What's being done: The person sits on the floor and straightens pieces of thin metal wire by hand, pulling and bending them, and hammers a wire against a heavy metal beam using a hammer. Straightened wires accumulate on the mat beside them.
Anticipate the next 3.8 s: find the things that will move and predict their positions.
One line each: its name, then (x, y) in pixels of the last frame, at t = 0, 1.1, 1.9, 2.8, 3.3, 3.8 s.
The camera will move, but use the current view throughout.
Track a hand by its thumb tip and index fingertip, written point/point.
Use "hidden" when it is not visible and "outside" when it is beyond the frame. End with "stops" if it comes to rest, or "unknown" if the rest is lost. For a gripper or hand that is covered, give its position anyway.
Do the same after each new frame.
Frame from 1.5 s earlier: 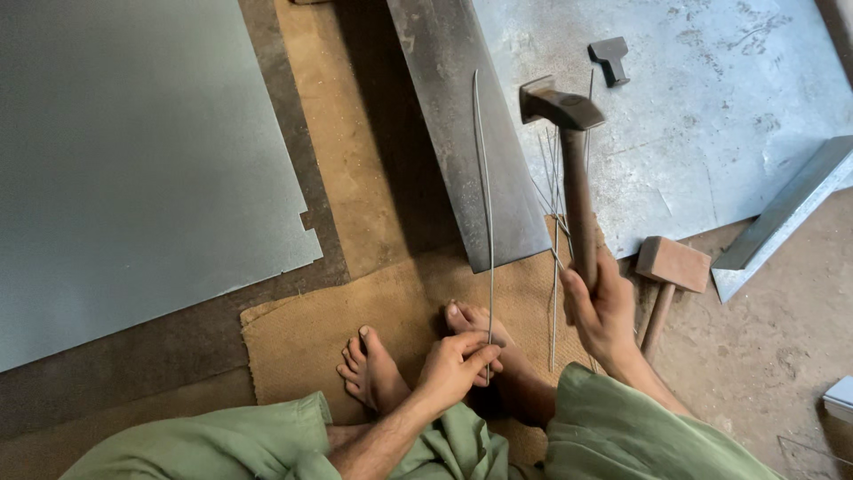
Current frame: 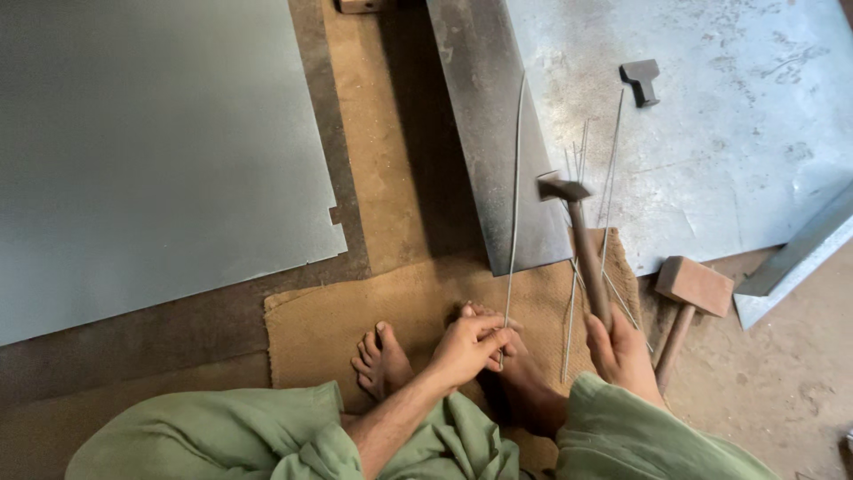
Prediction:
metal hammer with wooden handle: (581, 240) (561, 221) (575, 240) (569, 244) (558, 233) (572, 270)
long thin metal wire: (514, 220) (511, 179) (517, 172) (524, 168) stops
left hand: (509, 333)/(519, 329) (506, 290)/(505, 293) (513, 273)/(504, 281) (511, 274)/(503, 280) (504, 274)/(496, 284) (505, 271)/(494, 284)
right hand: (586, 319)/(591, 335) (569, 293)/(580, 302) (587, 320)/(595, 328) (587, 321)/(595, 329) (577, 315)/(590, 322) (593, 350)/(600, 363)

